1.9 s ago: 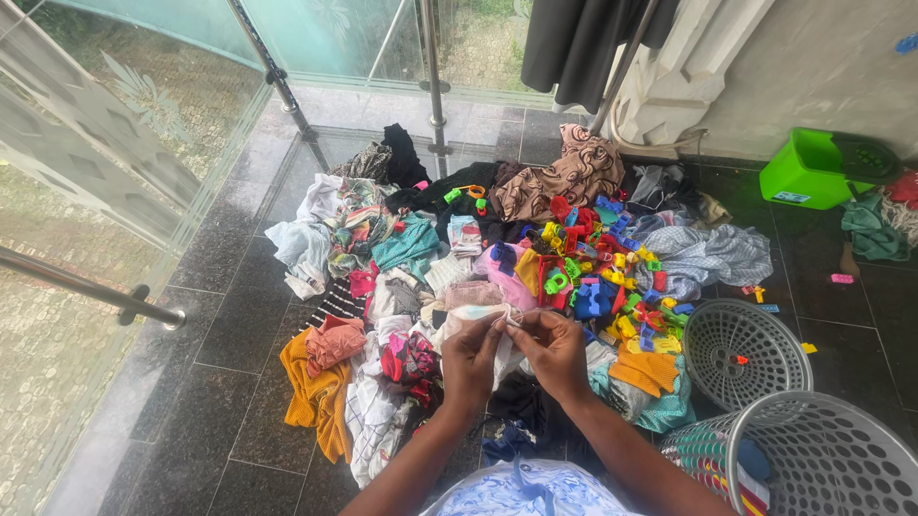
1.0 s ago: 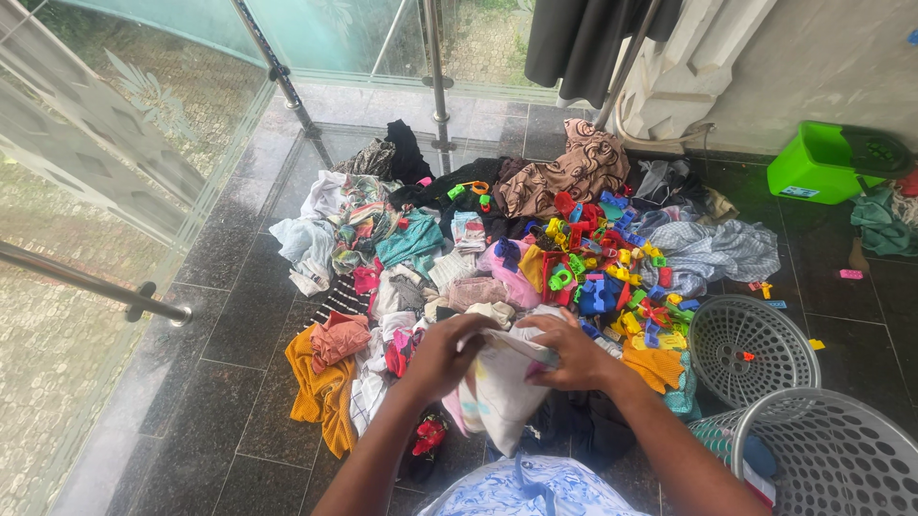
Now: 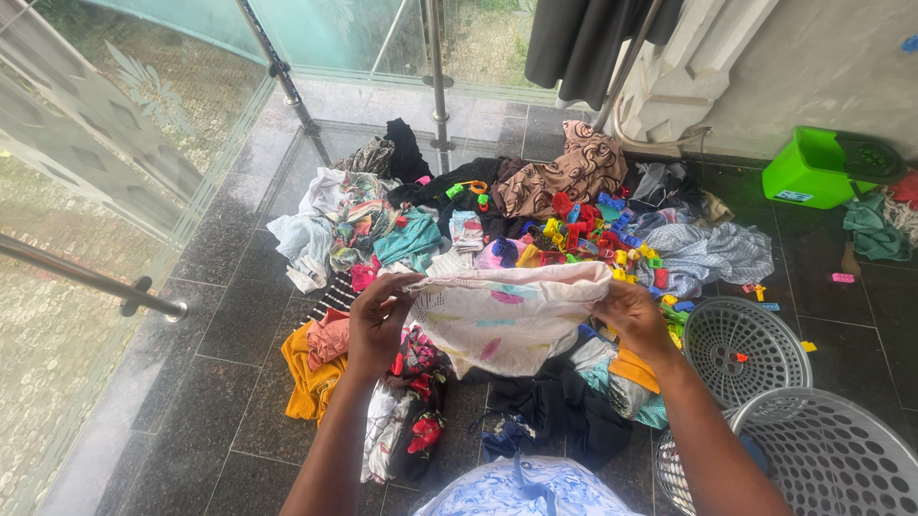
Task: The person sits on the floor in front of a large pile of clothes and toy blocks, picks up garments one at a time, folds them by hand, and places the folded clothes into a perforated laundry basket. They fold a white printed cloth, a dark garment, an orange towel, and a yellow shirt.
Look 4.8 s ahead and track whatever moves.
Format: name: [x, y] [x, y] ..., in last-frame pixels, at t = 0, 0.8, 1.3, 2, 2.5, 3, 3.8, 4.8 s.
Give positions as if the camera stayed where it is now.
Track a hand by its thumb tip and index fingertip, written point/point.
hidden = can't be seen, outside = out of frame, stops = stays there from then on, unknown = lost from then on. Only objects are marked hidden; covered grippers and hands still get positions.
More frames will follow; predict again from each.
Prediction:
white printed cloth: [502, 317] [501, 325] [507, 324] [471, 327] [501, 356] [487, 331] [502, 329] [516, 366]
left hand: [411, 297]/[421, 278] [400, 290]/[405, 271] [402, 284]/[408, 267] [396, 274]/[401, 255] [407, 282]/[415, 272] [410, 290]/[419, 278] [425, 297]/[438, 283] [460, 373]/[473, 368]
right hand: [590, 308]/[580, 293] [596, 319]/[608, 284] [612, 327]/[644, 306] [576, 347]/[572, 334] [573, 378]/[573, 363] [570, 337]/[571, 322] [589, 309]/[598, 294] [586, 361]/[574, 345]

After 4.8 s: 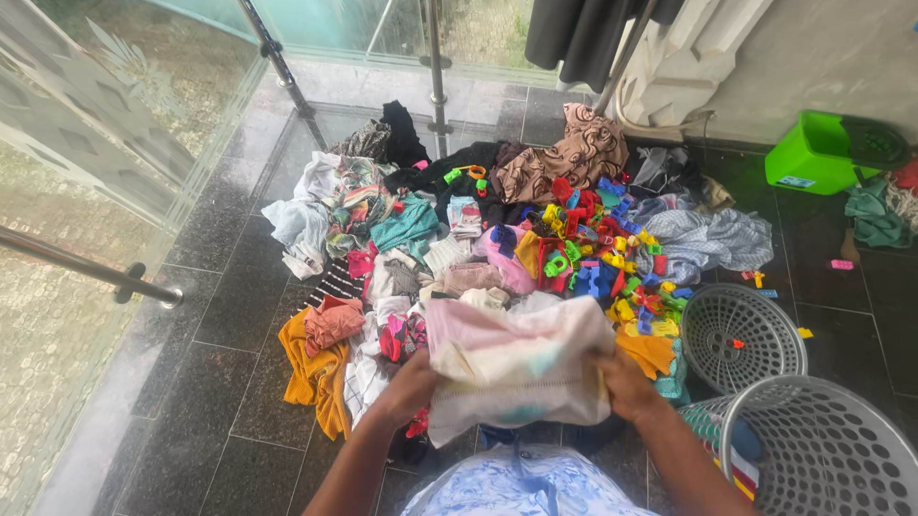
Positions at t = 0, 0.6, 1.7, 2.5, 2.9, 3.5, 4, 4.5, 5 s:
white printed cloth: [516, 361] [508, 350] [504, 345] [505, 355] [489, 365] [497, 327] [494, 332] [487, 324] [491, 331]
left hand: [460, 369]/[473, 363] [438, 343]/[415, 309] [431, 340]/[432, 322] [464, 390]/[472, 363] [451, 353]/[454, 334] [428, 346]/[397, 306] [436, 366]/[429, 323] [421, 354]/[421, 315] [420, 346]/[419, 324]
right hand: [588, 356]/[575, 339] [579, 327]/[584, 310] [575, 327]/[577, 311] [580, 303]/[570, 300] [551, 344]/[543, 326] [574, 318]/[577, 288] [570, 342]/[560, 306] [560, 330]/[553, 302] [563, 333]/[560, 319]

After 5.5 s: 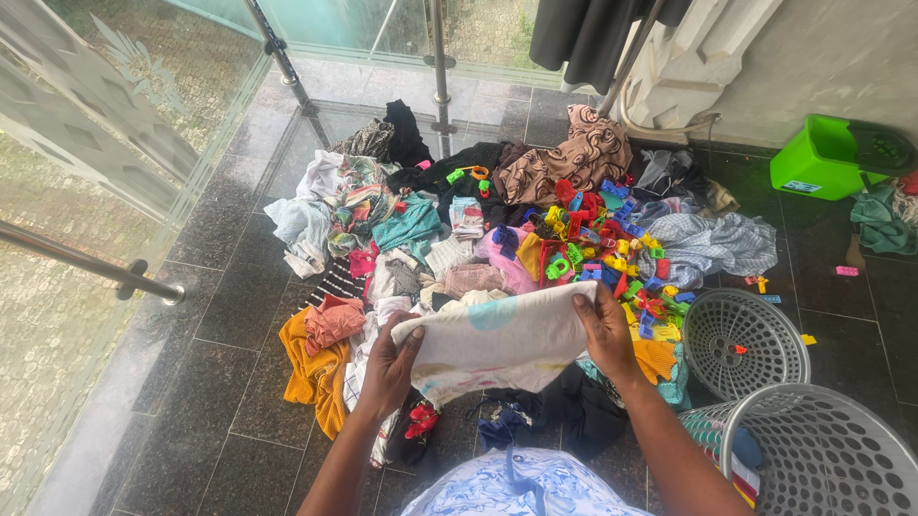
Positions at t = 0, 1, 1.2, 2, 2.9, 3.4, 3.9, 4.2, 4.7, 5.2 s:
white printed cloth: [495, 338] [485, 314] [483, 318] [476, 316] [483, 333] [477, 335] [460, 343] [469, 333] [461, 333] [467, 323]
left hand: [420, 331]/[426, 327] [428, 356]/[418, 319] [429, 365]/[416, 311] [416, 367]/[411, 323] [419, 345]/[411, 321] [426, 352]/[423, 329] [407, 347]/[400, 318] [395, 331]/[393, 313] [388, 336]/[400, 325] [421, 372]/[411, 320]
right hand: [578, 299]/[570, 296] [573, 309]/[572, 288] [566, 330]/[559, 287] [555, 307]/[551, 286] [566, 280]/[560, 281] [565, 275]/[549, 278] [543, 304]/[538, 279] [555, 293]/[560, 277] [556, 297]/[551, 287] [541, 308]/[533, 277]

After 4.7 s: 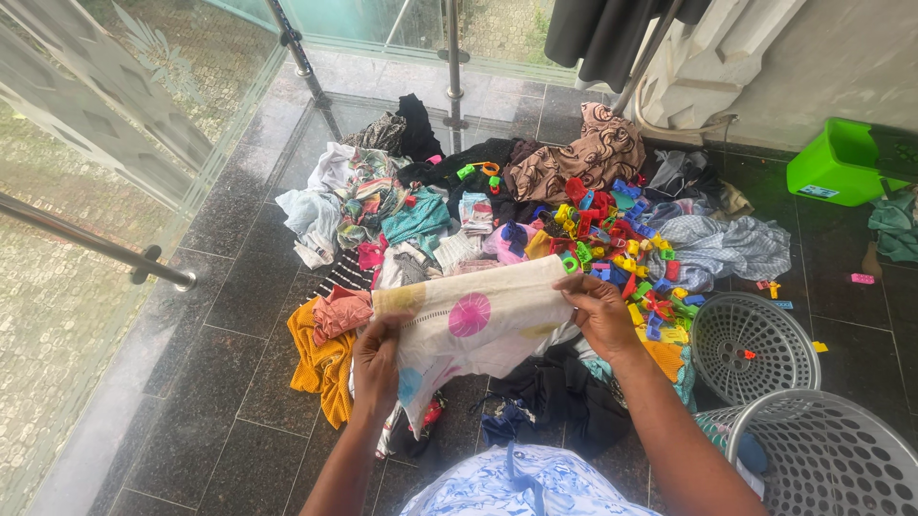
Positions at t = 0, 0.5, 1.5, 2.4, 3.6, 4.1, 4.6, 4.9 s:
white printed cloth: [470, 324] [477, 314] [474, 341] [446, 340] [474, 325] [473, 322] [479, 336] [474, 352]
left hand: [398, 324]/[410, 314] [430, 361]/[422, 308] [408, 331]/[416, 322] [372, 350]/[402, 319] [404, 346]/[373, 297] [418, 361]/[409, 311] [412, 359]/[403, 338] [401, 337]/[410, 334]
right hand: [567, 291]/[562, 281] [551, 301]/[544, 269] [562, 281]/[548, 284] [533, 323]/[526, 289] [555, 297]/[572, 278] [551, 315]/[547, 282] [558, 290]/[568, 274] [560, 283]/[563, 273]

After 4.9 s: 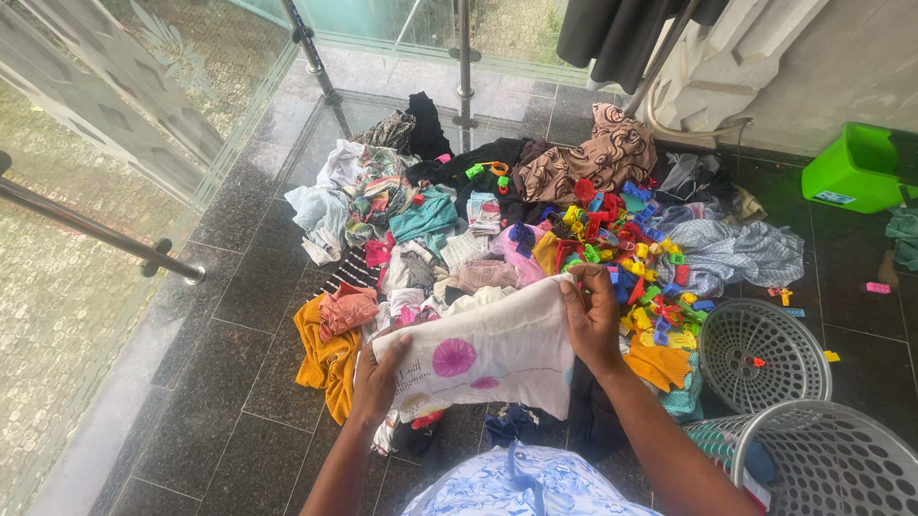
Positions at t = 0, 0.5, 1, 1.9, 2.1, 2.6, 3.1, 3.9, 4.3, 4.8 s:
white printed cloth: [478, 353] [453, 390] [443, 357] [476, 373] [484, 350] [483, 330] [479, 324] [485, 315] [486, 307] [485, 336]
left hand: [404, 337]/[413, 334] [414, 326]/[468, 327] [389, 322]/[443, 315] [409, 332]/[482, 333] [382, 333]/[453, 324] [439, 344]/[436, 325] [406, 326]/[384, 296] [436, 370]/[427, 315] [435, 361]/[420, 313] [409, 330]/[395, 318]
right hand: [564, 285]/[568, 275] [519, 291]/[522, 279] [519, 315]/[505, 322] [521, 305]/[512, 302] [548, 283]/[540, 285] [559, 289]/[552, 281] [567, 300]/[562, 266] [562, 330]/[553, 281] [561, 310]/[557, 277] [552, 308]/[550, 292]

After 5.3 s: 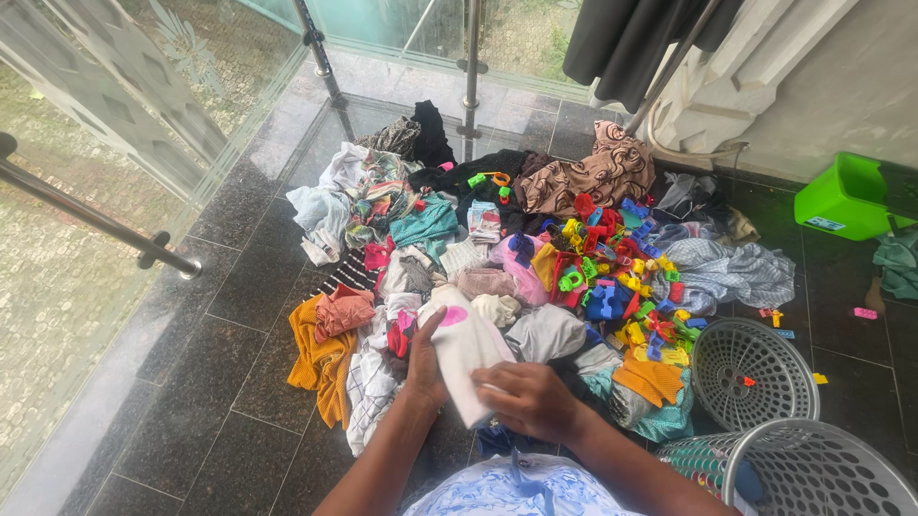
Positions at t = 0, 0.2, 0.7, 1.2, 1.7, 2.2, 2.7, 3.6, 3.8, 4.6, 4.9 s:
white printed cloth: [469, 354] [456, 342] [476, 339] [485, 344] [483, 357] [491, 366] [497, 396] [514, 386] [508, 395] [534, 497] outside
left hand: [444, 314]/[473, 315] [445, 328]/[465, 321] [483, 360]/[482, 323] [477, 364]/[474, 316] [476, 330]/[472, 315] [427, 325]/[427, 287] [446, 354]/[443, 345] [457, 357]/[456, 356] [450, 367]/[447, 365] [489, 470]/[490, 445] outside/[596, 503]
right hand: [489, 409]/[485, 391] [491, 415]/[490, 383] [494, 334]/[492, 321] [501, 329]/[509, 334] [495, 337]/[487, 355] [513, 375]/[504, 374] [539, 410]/[533, 403] [586, 352]/[580, 350] [588, 355]/[581, 359] [647, 503]/outside outside

